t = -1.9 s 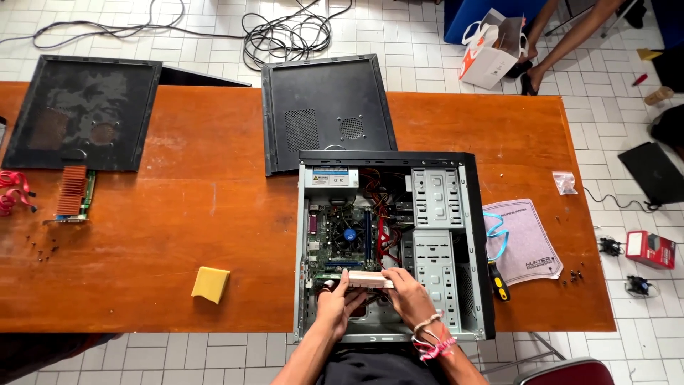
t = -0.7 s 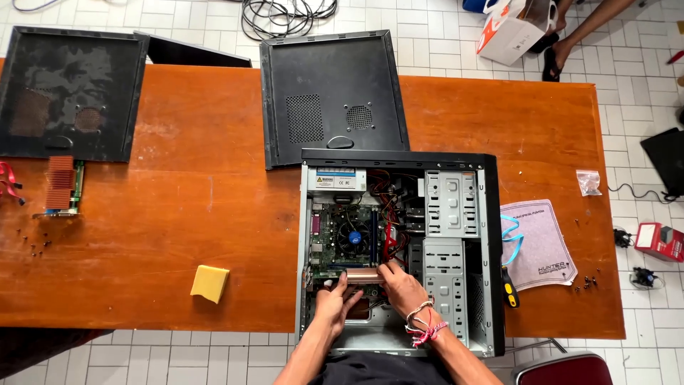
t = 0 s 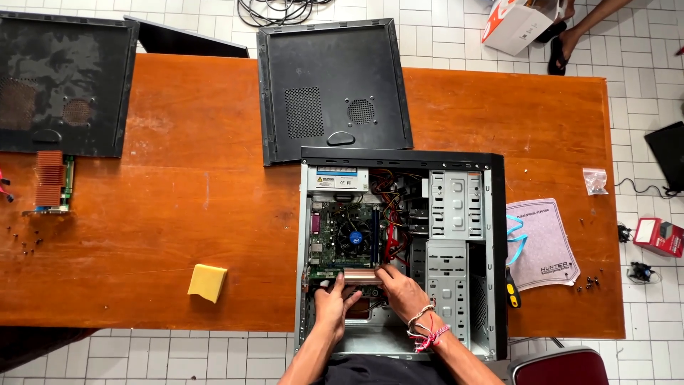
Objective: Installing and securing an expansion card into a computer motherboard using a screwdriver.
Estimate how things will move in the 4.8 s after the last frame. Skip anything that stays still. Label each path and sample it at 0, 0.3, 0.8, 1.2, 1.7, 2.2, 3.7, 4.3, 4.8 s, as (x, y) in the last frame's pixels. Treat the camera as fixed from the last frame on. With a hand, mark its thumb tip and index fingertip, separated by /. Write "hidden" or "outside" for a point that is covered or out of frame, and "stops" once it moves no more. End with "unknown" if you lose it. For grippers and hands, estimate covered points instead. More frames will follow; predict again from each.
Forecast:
left hand: (341, 274)/(349, 278) (342, 272)/(347, 279) (341, 269)/(335, 279) (341, 267)/(334, 277) (345, 278)/(347, 281) (348, 288)/(344, 290) (343, 281)/(353, 257) (326, 286)/(292, 259) (328, 286)/(295, 264)
right hand: (386, 284)/(378, 272) (386, 282)/(377, 271) (385, 282)/(377, 270) (387, 280)/(377, 268) (383, 278)/(376, 267) (395, 281)/(373, 262) (371, 281)/(369, 261) (364, 277)/(352, 264) (367, 276)/(353, 263)

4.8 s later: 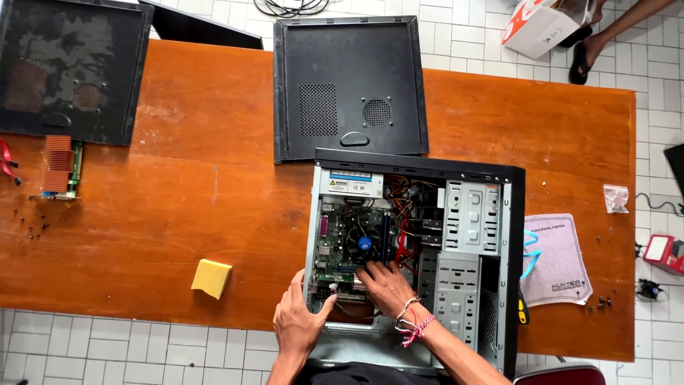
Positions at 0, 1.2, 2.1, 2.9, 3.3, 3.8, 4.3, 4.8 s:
left hand: (335, 296)/(302, 271) (332, 293)/(302, 270) (331, 293)/(303, 271) (314, 279)/(311, 284) (315, 274)/(309, 283) (313, 278)/(306, 281) stops

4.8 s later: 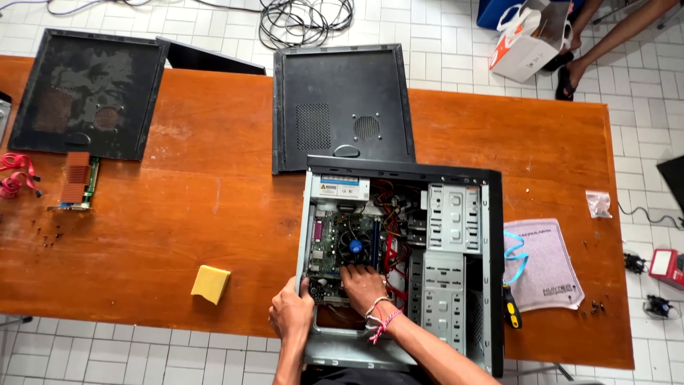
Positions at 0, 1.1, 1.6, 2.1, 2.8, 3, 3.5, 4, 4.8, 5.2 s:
expansion card with copper heatsink: (340, 278) (356, 285) stops
small silver screw: hidden hidden hidden hidden hidden (573, 297) (556, 283) (527, 305) (508, 361) (455, 341)
left hand: (305, 278)/(301, 282) (305, 281)/(301, 294) (306, 282)/(303, 294) (314, 283)/(302, 284) (306, 281)/(296, 280) (304, 281)/(295, 280) (305, 282)/(294, 281) (456, 324)/(459, 312) (525, 384)/(521, 376) (452, 348)/(450, 345)
right hand: (356, 282)/(346, 276) (442, 304)/(449, 289) (578, 350)/(579, 348) (556, 321)/(555, 321) (574, 302)/(576, 299) (570, 299)/(571, 296) (562, 283)/(561, 281) (561, 329)/(547, 328) (512, 363)/(499, 363) (499, 314)/(517, 303)

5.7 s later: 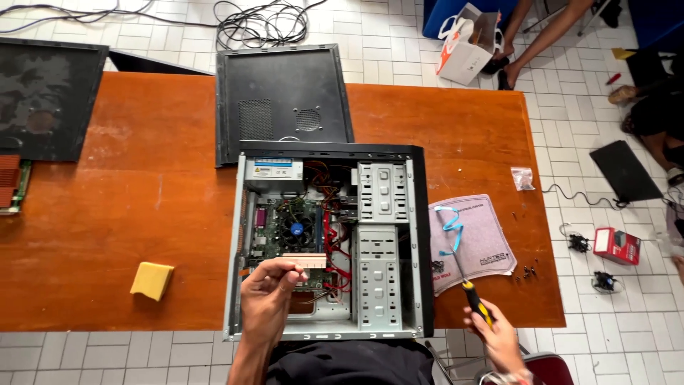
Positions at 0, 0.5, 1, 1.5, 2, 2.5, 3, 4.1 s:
black and yellow screwdriver: (473, 299) (371, 306) (341, 299) (333, 299) (325, 292) (314, 296) (314, 289) (250, 247)
small silver screw: (300, 271) (288, 287) (262, 286) (254, 287) (251, 286) (241, 284) (246, 274) hidden
left hand: (296, 277)/(294, 266) (281, 285)/(280, 274) (258, 292)/(256, 283) (253, 293)/(250, 285) (250, 294)/(245, 283) (238, 292)/(240, 280) (273, 287)/(265, 260) (313, 262)/(314, 255)
right hand: (475, 316)/(476, 300) (389, 327)/(382, 296) (358, 318)/(351, 290) (350, 319)/(343, 291) (344, 313)/(338, 281) (329, 319)/(330, 290) (330, 311)/(329, 281) (272, 251)/(249, 237)

